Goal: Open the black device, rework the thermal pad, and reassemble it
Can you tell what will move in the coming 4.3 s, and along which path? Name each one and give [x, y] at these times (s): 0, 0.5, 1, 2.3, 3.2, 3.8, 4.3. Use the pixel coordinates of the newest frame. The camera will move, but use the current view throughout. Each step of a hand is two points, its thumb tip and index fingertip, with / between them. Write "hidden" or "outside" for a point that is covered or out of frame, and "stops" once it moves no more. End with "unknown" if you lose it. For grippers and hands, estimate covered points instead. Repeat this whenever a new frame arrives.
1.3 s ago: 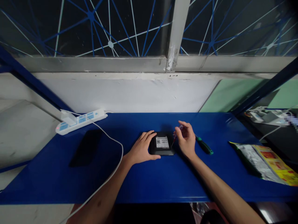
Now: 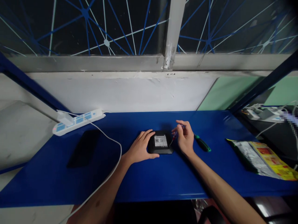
small screwdriver with blue and red handle: [176, 134] [175, 134] [175, 133] [165, 133] [164, 135] stops
right hand: [179, 126]/[176, 122] [177, 126]/[176, 122] [178, 126]/[177, 120] [172, 130]/[170, 122] stops

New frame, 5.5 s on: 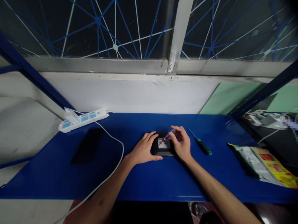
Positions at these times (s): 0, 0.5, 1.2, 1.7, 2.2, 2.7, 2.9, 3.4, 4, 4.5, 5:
small screwdriver with blue and red handle: [166, 138] [170, 134] [179, 131] stops
right hand: [171, 133]/[171, 127] [173, 130]/[177, 123] [181, 124]/[186, 119] [182, 124]/[186, 119] [182, 125]/[186, 121] [182, 126]/[185, 120] [181, 125]/[185, 120] [184, 125]/[185, 120] [183, 125]/[185, 120] [183, 125]/[185, 120] [185, 124]/[186, 119]

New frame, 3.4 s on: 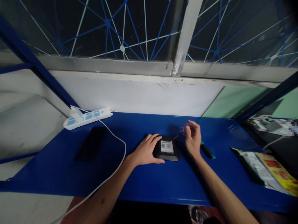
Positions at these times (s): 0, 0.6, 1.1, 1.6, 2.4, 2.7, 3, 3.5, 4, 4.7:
black device cover with white label: [167, 148] [167, 147] [167, 147] [167, 147] [164, 144] stops
left hand: [164, 165]/[163, 137] [164, 164]/[163, 137] [164, 164]/[163, 137] [164, 164]/[163, 137] [161, 157]/[160, 132] stops
right hand: [187, 126]/[188, 121] [186, 126]/[188, 121] [186, 126]/[188, 121] [188, 126]/[189, 120] [181, 129]/[182, 122] [180, 130]/[181, 123] [184, 128]/[182, 124] stops

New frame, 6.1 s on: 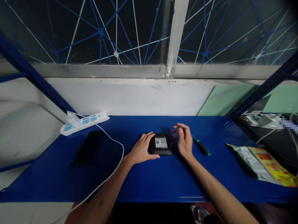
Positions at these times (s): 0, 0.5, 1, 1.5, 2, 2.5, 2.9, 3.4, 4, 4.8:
small screwdriver with blue and red handle: [176, 136] [175, 135] [163, 132] [162, 134] [162, 135] stops
right hand: [180, 129]/[177, 125] [179, 129]/[177, 125] [165, 125]/[166, 120] [165, 128]/[166, 123] [165, 130]/[166, 125] [166, 131]/[166, 124] [165, 131]/[166, 124] [163, 132]/[166, 125] stops

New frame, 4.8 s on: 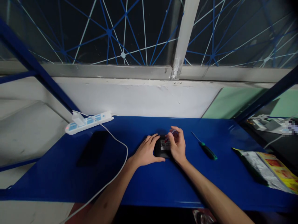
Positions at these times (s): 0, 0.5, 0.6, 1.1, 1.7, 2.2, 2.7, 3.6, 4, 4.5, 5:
small screwdriver with blue and red handle: [167, 138] [167, 137] [168, 137] [167, 137] [181, 137] [182, 150] stops
screwdriver with green and black handle: [207, 149] [207, 149] [207, 149] [207, 149] [207, 149] [206, 147] [201, 137] [198, 143] [193, 144] [200, 152] [196, 164]
right hand: [169, 133]/[170, 128] [172, 132]/[171, 127] [170, 132]/[171, 127] [170, 132]/[171, 124] [180, 136]/[180, 132] [204, 146]/[211, 144] [205, 140]/[204, 136] [203, 140]/[206, 132] [196, 141]/[202, 130] [206, 153]/[214, 146] [203, 169]/[203, 162]

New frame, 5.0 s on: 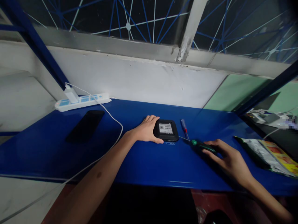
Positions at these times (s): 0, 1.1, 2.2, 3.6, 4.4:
screwdriver with green and black handle: [200, 145] [200, 138] [214, 132] [205, 130] [205, 130]
right hand: [206, 152]/[206, 145] [205, 144]/[200, 137] [213, 135]/[218, 134] [165, 116]/[173, 126] [169, 145]/[172, 113]

